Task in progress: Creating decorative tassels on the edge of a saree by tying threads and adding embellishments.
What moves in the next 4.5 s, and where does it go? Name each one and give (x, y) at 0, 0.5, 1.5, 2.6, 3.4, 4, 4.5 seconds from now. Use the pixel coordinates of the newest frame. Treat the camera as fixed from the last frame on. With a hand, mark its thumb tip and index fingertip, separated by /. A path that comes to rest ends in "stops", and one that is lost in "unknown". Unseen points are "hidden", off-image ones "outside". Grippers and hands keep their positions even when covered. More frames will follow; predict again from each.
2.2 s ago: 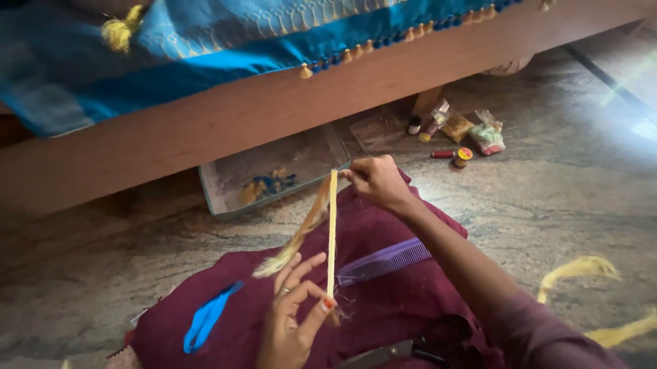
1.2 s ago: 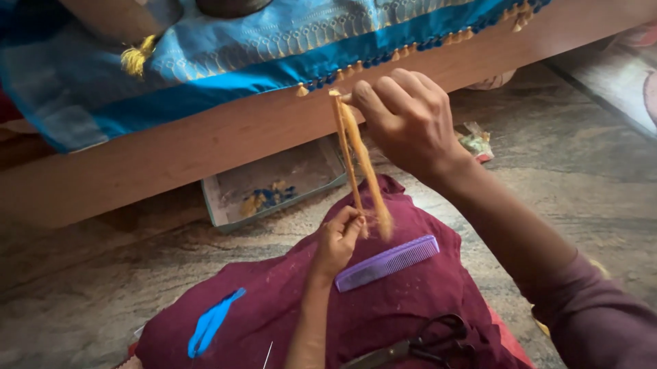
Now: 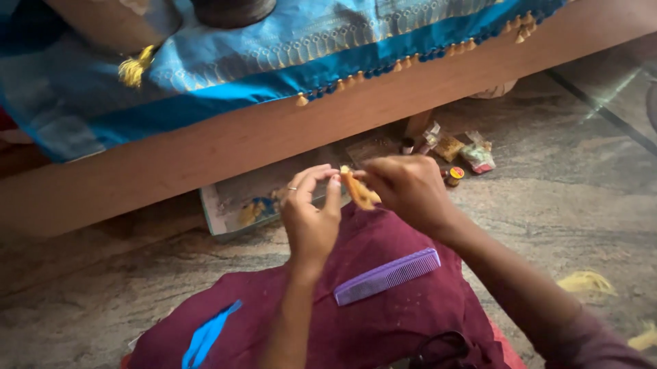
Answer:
yellow silk thread bundle with needle: (355, 188) (359, 237) (336, 249) (353, 204) (362, 227) (394, 236) (379, 229)
left hand: (332, 180)/(330, 174) (336, 191)/(349, 197) (308, 221)/(310, 221) (344, 235)/(344, 240) (356, 198)/(359, 193) (366, 221)/(371, 221) (361, 188)/(370, 169)
right hand: (360, 176)/(371, 176) (351, 216)/(350, 206) (342, 235)/(345, 231) (368, 178)/(379, 184) (367, 176)/(368, 176) (348, 159)/(354, 174) (349, 139)/(341, 156)

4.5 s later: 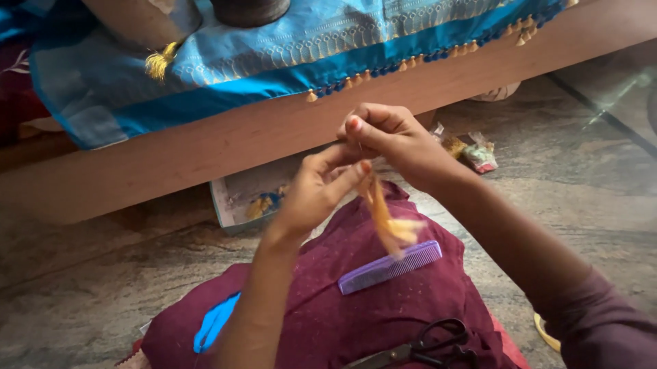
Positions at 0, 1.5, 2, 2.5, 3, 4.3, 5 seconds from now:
yellow silk thread bundle with needle: (382, 210) (398, 222) (394, 228) (386, 235) (381, 241) (372, 238) (372, 239)
purple plastic comb: (390, 266) (399, 177) (399, 184) (379, 197) (383, 173) (431, 197) (396, 226)
left hand: (366, 170)/(375, 154) (381, 254)/(389, 248) (370, 255)/(377, 248) (355, 273)/(362, 265) (342, 285)/(349, 277) (331, 272)/(330, 265) (329, 270)/(327, 266)
right hand: (356, 122)/(348, 139) (425, 227)/(426, 221) (417, 226)/(416, 221) (425, 213)/(421, 208) (417, 218)/(415, 210) (456, 245)/(455, 237) (435, 264)/(433, 260)

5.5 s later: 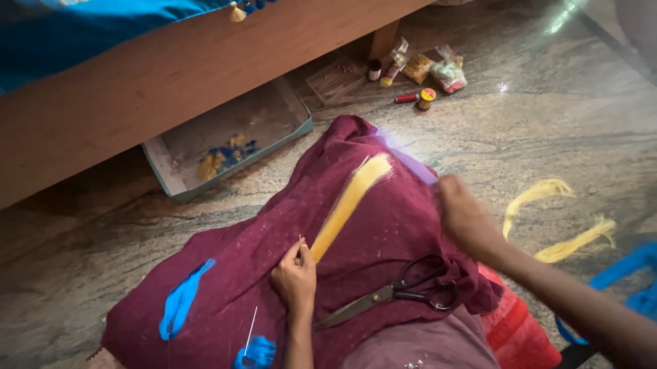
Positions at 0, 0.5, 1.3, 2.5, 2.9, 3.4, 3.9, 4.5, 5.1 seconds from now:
yellow silk thread bundle with needle: (346, 205) (342, 202) (422, 95) (366, 185) (355, 193) (356, 193) (353, 196) (356, 197) (364, 202)
purple plastic comb: (407, 159) (421, 153) (515, 147) (384, 174) (357, 217) (347, 235) (421, 153) (432, 151) (399, 255)
left hand: (304, 244)/(301, 238) (295, 241)/(293, 233) (398, 14)/(408, 9) (331, 218)/(333, 206) (307, 227)/(304, 216) (309, 232)/(306, 227) (313, 234)/(310, 225) (314, 238)/(310, 229) (316, 222)/(319, 218)
right hand: (437, 207)/(430, 199) (446, 183)/(445, 179) (501, 182)/(509, 163) (439, 186)/(429, 170) (407, 222)/(387, 212) (398, 233)/(386, 218) (433, 192)/(431, 178) (446, 193)/(444, 184) (434, 234)/(426, 237)

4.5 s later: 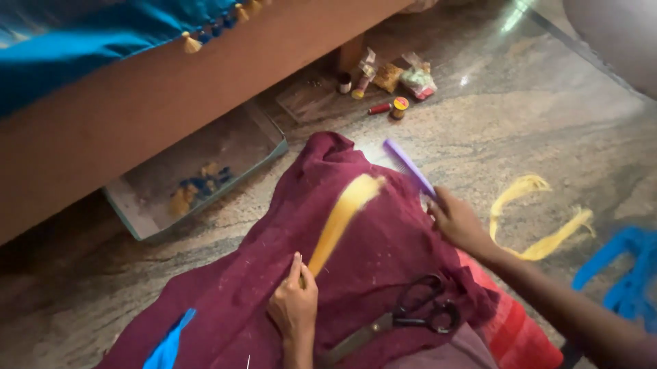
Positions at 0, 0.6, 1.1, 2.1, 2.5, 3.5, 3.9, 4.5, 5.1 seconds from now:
yellow silk thread bundle with needle: (340, 218) (348, 224) (340, 188) (281, 89) (276, 102) (289, 116) (284, 112) (276, 104) (274, 105)
purple plastic comb: (411, 169) (388, 277) (401, 242) stops
left hand: (301, 264)/(296, 255) (301, 250)/(304, 244) (309, 151)/(308, 143) (233, 70)/(239, 68) (235, 70)/(241, 69) (237, 64)/(243, 66) (239, 65)/(245, 68) (240, 62)/(248, 61) (226, 42)/(251, 78)
right hand: (428, 208)/(425, 198) (420, 251)/(413, 254) (315, 145)/(309, 143) (258, 83)/(252, 82) (256, 81)/(251, 80) (263, 85)/(261, 86) (262, 84)/(260, 86) (254, 70)/(251, 68) (258, 45)/(251, 54)

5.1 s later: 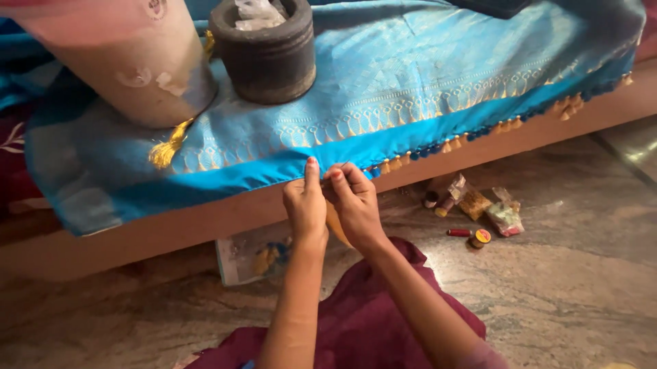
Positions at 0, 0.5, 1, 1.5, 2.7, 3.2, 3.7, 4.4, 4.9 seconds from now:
yellow silk thread bundle with needle: (337, 222) (343, 216) (352, 216) (352, 224) (337, 133) (335, 126) (367, 125) (334, 231) (333, 206)
left hand: (311, 161)/(323, 190) (334, 181)/(329, 172) (330, 177)/(334, 174) (326, 182)/(333, 180) (321, 192)/(339, 181) (328, 191)/(335, 184) (328, 188)/(327, 176) (325, 192)/(315, 197) (327, 204)/(316, 192)
right hand: (337, 173)/(328, 179) (340, 173)/(339, 169) (333, 160)/(331, 156) (332, 153)/(331, 153) unknown

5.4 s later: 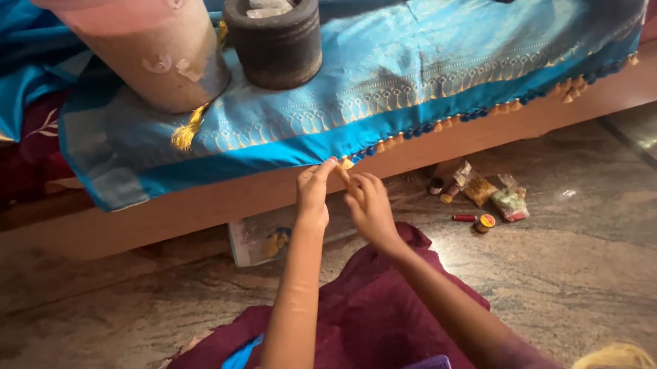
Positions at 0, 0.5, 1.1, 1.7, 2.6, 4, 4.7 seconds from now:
yellow silk thread bundle with needle: (347, 182) (331, 195) (343, 204) (346, 199) (347, 211) (341, 214) (344, 205)
purple plastic comb: (429, 364) (386, 327) (396, 178) (412, 208) (414, 299) (383, 349) (383, 349)
left hand: (331, 161)/(337, 164) (329, 161)/(334, 164) (327, 163)/(333, 165) (332, 162)/(336, 163) (341, 170)/(348, 174) (338, 175)/(334, 172) (337, 175)/(324, 171)
right hand: (349, 193)/(350, 180) (374, 305)/(370, 306) (378, 184)/(362, 175) (394, 193)/(380, 177) (404, 275)/(397, 273) (364, 165)/(359, 162) (335, 169)/(334, 182)

